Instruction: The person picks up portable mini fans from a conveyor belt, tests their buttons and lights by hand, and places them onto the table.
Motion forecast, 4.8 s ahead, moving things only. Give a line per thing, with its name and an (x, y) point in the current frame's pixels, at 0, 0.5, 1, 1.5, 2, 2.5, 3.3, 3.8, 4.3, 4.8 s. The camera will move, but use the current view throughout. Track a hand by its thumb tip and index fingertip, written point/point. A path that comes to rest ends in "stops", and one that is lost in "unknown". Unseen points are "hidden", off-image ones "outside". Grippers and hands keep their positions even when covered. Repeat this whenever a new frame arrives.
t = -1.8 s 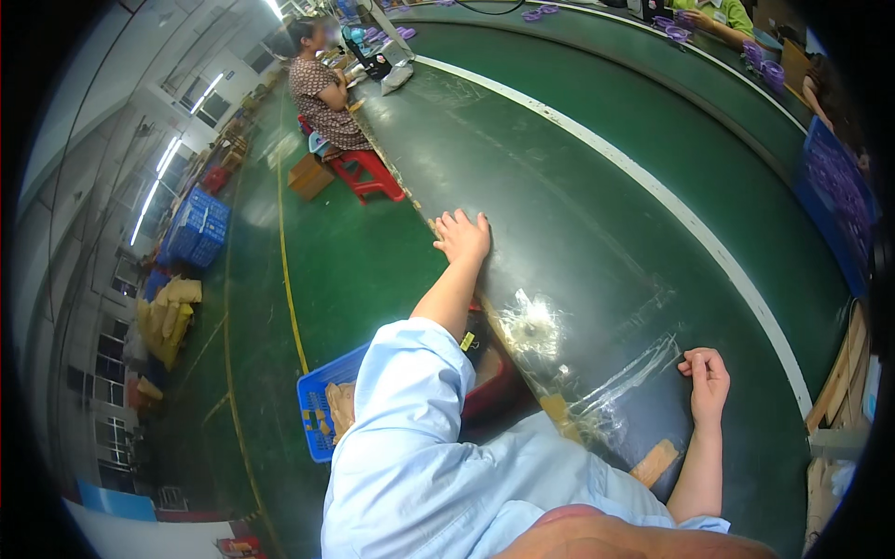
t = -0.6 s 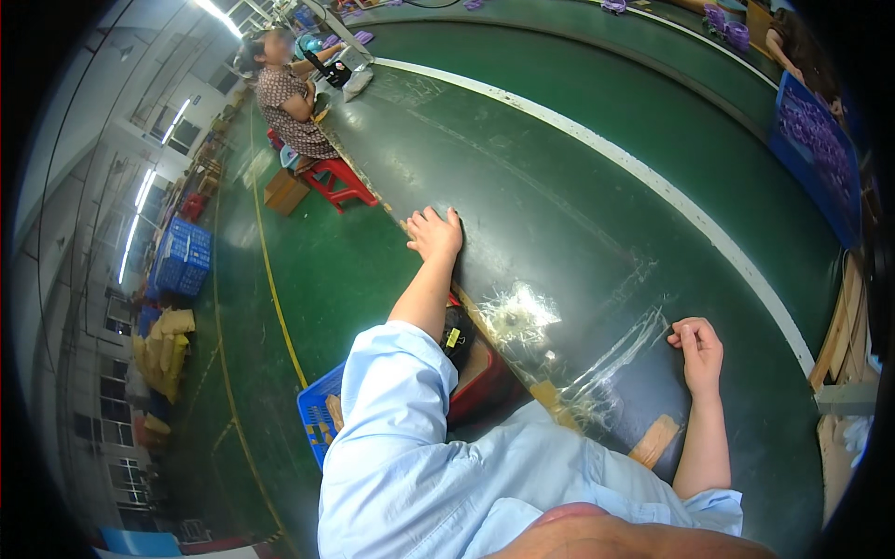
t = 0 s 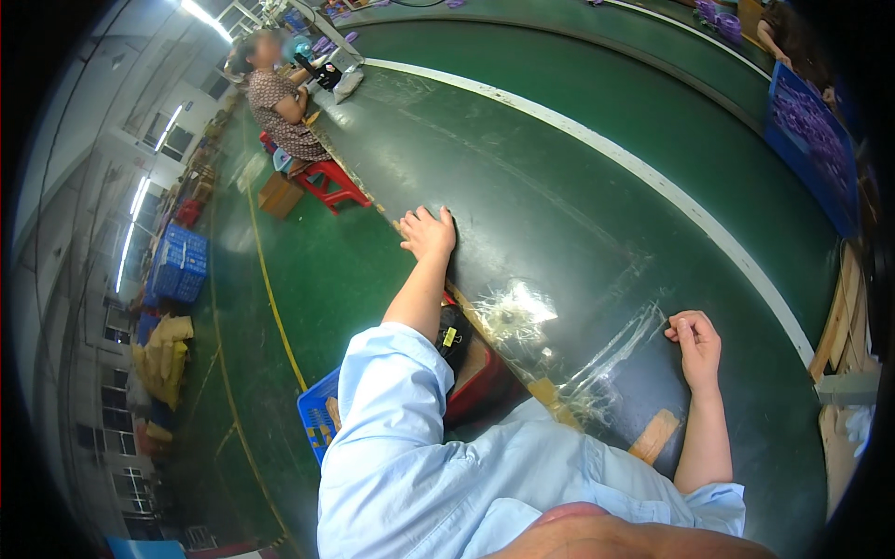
right hand: (682, 321)/(675, 326) (681, 320)/(675, 326) (680, 321)/(674, 327) (679, 320)/(674, 326) (678, 322)/(673, 326) (672, 328)/(672, 329) (674, 321)/(671, 323) (670, 318)/(670, 323) (668, 319)/(668, 324) (654, 313)/(657, 314)

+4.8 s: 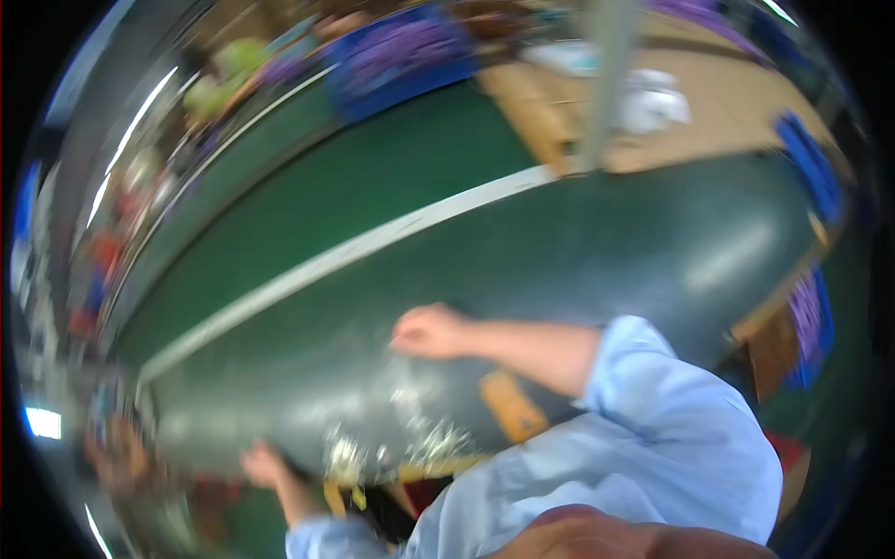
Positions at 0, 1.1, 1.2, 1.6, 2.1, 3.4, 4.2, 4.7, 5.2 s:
left hand: (263, 431)/(255, 440) (251, 436)/(254, 447) (250, 431)/(250, 436) (256, 433)/(256, 442) (265, 427)/(256, 438) (258, 421)/(259, 434) (248, 423)/(249, 432) (243, 423)/(229, 434) (261, 418)/(255, 427)

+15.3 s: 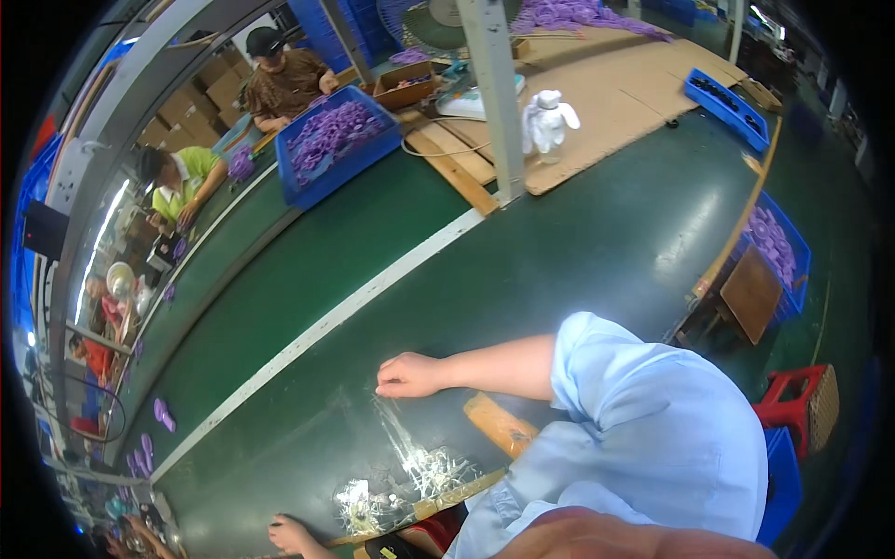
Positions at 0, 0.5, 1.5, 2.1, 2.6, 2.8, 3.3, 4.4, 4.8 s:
left hand: (274, 517)/(275, 529) (283, 524)/(268, 519) (311, 517)/(297, 528) (309, 516)/(294, 528) (311, 517)/(296, 528) (309, 517)/(294, 528) (314, 517)/(298, 527) (314, 509)/(300, 511) (306, 510)/(294, 511)
right hand: (380, 392)/(391, 391) (366, 374)/(379, 380) (414, 444)/(421, 442) (413, 443)/(421, 441) (416, 444)/(422, 442) (416, 442)/(422, 440) (417, 439)/(425, 439) (286, 301)/(299, 364) (781, 485)/(762, 466)

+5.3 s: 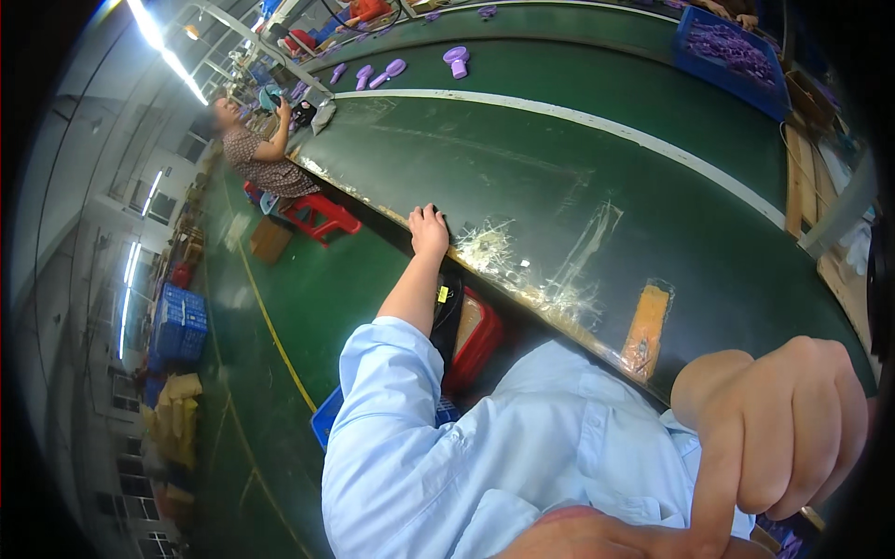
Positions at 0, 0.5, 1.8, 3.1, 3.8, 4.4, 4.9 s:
left hand: (439, 214)/(428, 205) (439, 213)/(428, 204) (441, 213)/(430, 205) (438, 204)/(417, 189) (434, 202)/(417, 197) (460, 227)/(437, 215) (460, 229)/(444, 221)
right hand: (842, 432)/(795, 481) (819, 415)/(778, 456) unknown

